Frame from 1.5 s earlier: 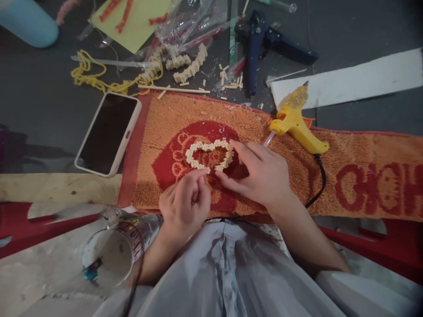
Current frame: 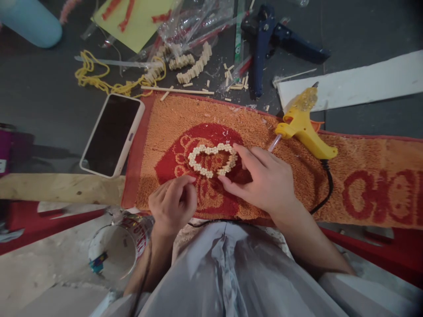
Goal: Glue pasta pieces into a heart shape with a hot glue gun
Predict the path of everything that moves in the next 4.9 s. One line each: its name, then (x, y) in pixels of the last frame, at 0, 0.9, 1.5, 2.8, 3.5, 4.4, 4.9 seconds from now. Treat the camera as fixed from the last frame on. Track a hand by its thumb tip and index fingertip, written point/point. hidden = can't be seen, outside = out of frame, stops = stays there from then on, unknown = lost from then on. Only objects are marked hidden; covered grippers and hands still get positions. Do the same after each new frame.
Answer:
left hand: (184, 183)/(193, 180) (183, 183)/(193, 180) (186, 179)/(192, 162) (213, 181)/(215, 170) (217, 178)/(216, 172) stops
right hand: (221, 175)/(234, 147) (221, 174)/(233, 147) (221, 174)/(233, 147) (221, 176)/(233, 147) (235, 170)/(235, 148) (238, 164)/(233, 149) (238, 164)/(232, 148)

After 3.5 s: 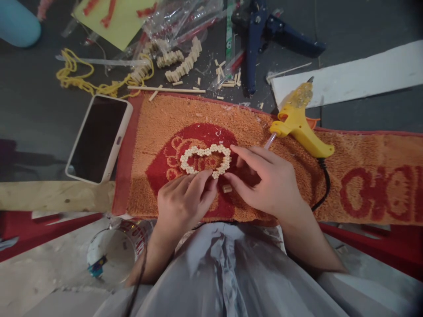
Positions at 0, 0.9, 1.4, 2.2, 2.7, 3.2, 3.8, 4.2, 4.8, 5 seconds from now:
yellow hot glue gun: (297, 122) (297, 122) (297, 122) (297, 122) (297, 122) (293, 116) (388, 90) (414, 115) (307, 150) (306, 152)
right hand: (229, 172)/(229, 149) (232, 166)/(226, 150) (232, 165)/(225, 149) (231, 167)/(228, 145) (309, 139)/(315, 120) (284, 136)/(300, 123) (403, 87)/(348, 103) (418, 116)/(354, 121) (299, 161)/(278, 166) (298, 162)/(276, 168)

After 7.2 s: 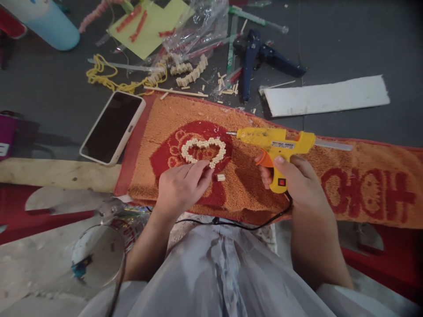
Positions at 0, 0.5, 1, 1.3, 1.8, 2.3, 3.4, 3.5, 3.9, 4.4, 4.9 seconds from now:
yellow hot glue gun: (279, 147) (279, 147) (278, 148) (278, 148) (278, 148) (279, 148) (277, 148) (278, 148) (273, 166) (268, 169) (269, 170)
left hand: (209, 169)/(207, 166) (206, 168)/(205, 164) (207, 167)/(206, 163) (207, 167)/(206, 163) (206, 167)/(206, 163) (205, 166)/(206, 158) (208, 168)/(205, 163) (207, 168)/(206, 163) (198, 168)/(200, 158) (200, 171)/(204, 161) (199, 171)/(203, 161)
right hand: (270, 157)/(257, 164) (268, 158)/(256, 164) (270, 159)/(257, 166) (270, 158)/(257, 165) (270, 159)/(257, 166) (270, 158)/(257, 166) (268, 158)/(257, 167) (269, 159)/(258, 169) (270, 177)/(255, 190) (266, 181)/(262, 201) (266, 181)/(257, 195)

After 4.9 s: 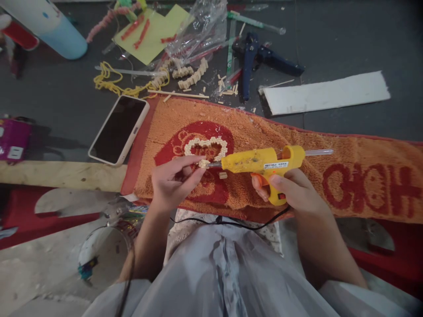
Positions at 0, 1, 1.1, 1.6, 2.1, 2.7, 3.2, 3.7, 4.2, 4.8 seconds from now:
yellow hot glue gun: (269, 165) (268, 163) (267, 163) (268, 164) (332, 131) (294, 126) stops
small pasta cluster: (204, 164) (203, 163) (202, 163) (202, 163) (205, 163) (211, 163) stops
left hand: (202, 168)/(206, 158) (201, 168)/(206, 157) (200, 168)/(204, 157) (199, 168)/(203, 158) (203, 168)/(205, 160) (210, 166)/(209, 161) stops
right hand: (267, 176)/(259, 191) (266, 176)/(260, 192) (265, 176)/(261, 193) (265, 176)/(260, 193) (310, 144)/(301, 154) (286, 143)/(305, 113) (226, 159)/(218, 154) (223, 154)/(218, 157) (222, 153)/(218, 158) (223, 155)/(218, 154)

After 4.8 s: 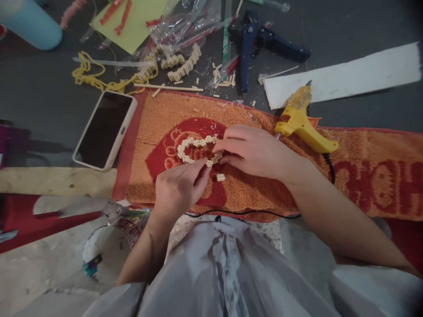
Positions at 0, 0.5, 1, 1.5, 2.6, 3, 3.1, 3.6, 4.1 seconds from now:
small pasta cluster: (209, 163) (209, 163) (197, 165) (196, 166) (209, 165) stops
left hand: (207, 169)/(206, 162) (208, 169)/(208, 164) (197, 174)/(200, 157) (191, 172)/(192, 160) (206, 169)/(205, 168) (207, 168)/(206, 171) (207, 168)/(206, 170) (207, 169)/(207, 166) (207, 169)/(207, 166)
right hand: (220, 156)/(214, 154) (219, 156)/(214, 157) (217, 165)/(210, 161) (209, 165)/(208, 165) (215, 160)/(213, 161) (215, 160)/(214, 162) (215, 160)/(213, 161) (215, 161)/(211, 160) (218, 156)/(216, 161)

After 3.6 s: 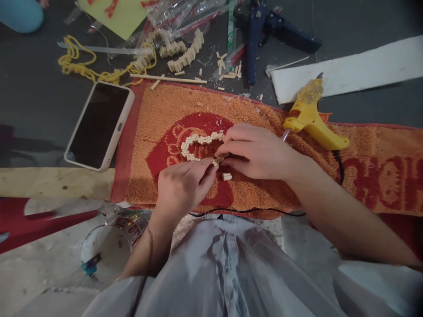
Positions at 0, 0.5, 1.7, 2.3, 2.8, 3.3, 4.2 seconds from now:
left hand: (213, 167)/(212, 165) (213, 167)/(212, 164) (214, 166)/(212, 163) (214, 166)/(212, 163) (214, 166)/(212, 160) stops
right hand: (222, 159)/(217, 158) (224, 154)/(221, 159) (222, 154)/(221, 159) (222, 154)/(220, 158) (222, 155)/(218, 157) (220, 155)/(218, 152) (234, 150)/(229, 135)

